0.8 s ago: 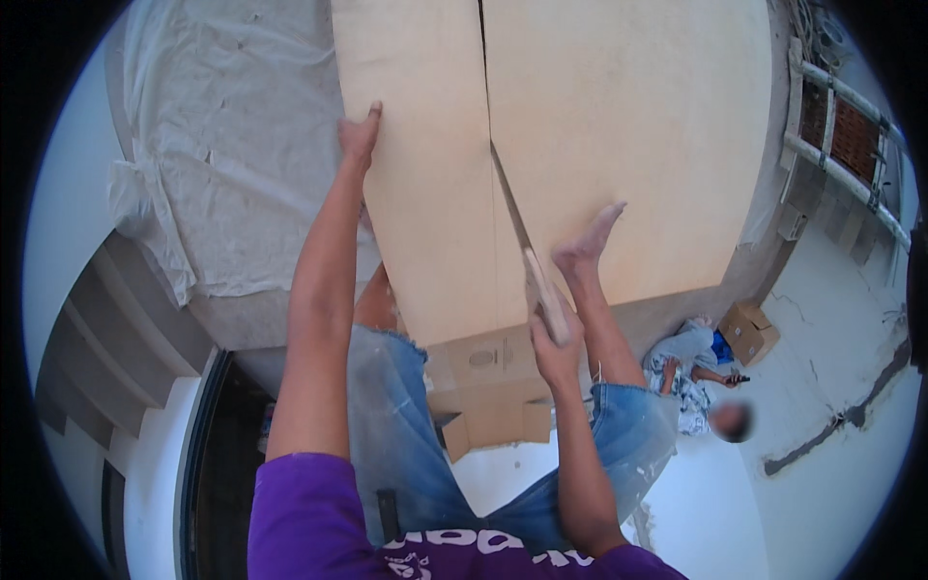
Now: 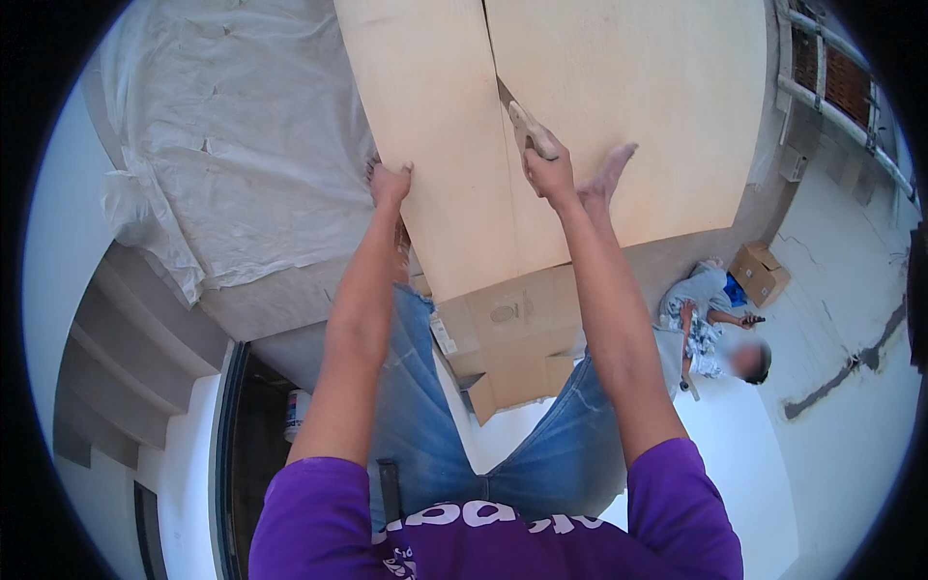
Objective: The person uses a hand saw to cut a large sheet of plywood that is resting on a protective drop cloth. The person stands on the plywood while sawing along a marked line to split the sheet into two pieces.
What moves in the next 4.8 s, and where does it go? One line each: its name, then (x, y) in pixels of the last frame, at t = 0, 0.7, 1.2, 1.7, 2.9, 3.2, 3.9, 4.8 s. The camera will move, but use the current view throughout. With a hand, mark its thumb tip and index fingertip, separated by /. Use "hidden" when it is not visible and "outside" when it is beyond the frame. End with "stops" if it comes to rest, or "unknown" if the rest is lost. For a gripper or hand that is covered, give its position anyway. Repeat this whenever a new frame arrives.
hand saw with wooden handle: (521, 117) (521, 115) (521, 133) (505, 133) (538, 136) (539, 141) (557, 191) (544, 149)
left hand: (408, 164)/(381, 160) (408, 167)/(380, 163) (446, 210)/(416, 175) (426, 185)/(399, 165) (408, 149)/(367, 152) (394, 152)/(354, 155) (373, 130)/(367, 165) (378, 126)/(367, 164)
right hand: (527, 150)/(527, 124) (527, 151)/(526, 123) (515, 158)/(525, 126) (507, 159)/(517, 126) (544, 184)/(544, 156) (541, 188)/(543, 157) (563, 231)/(568, 196) (556, 202)/(557, 168)

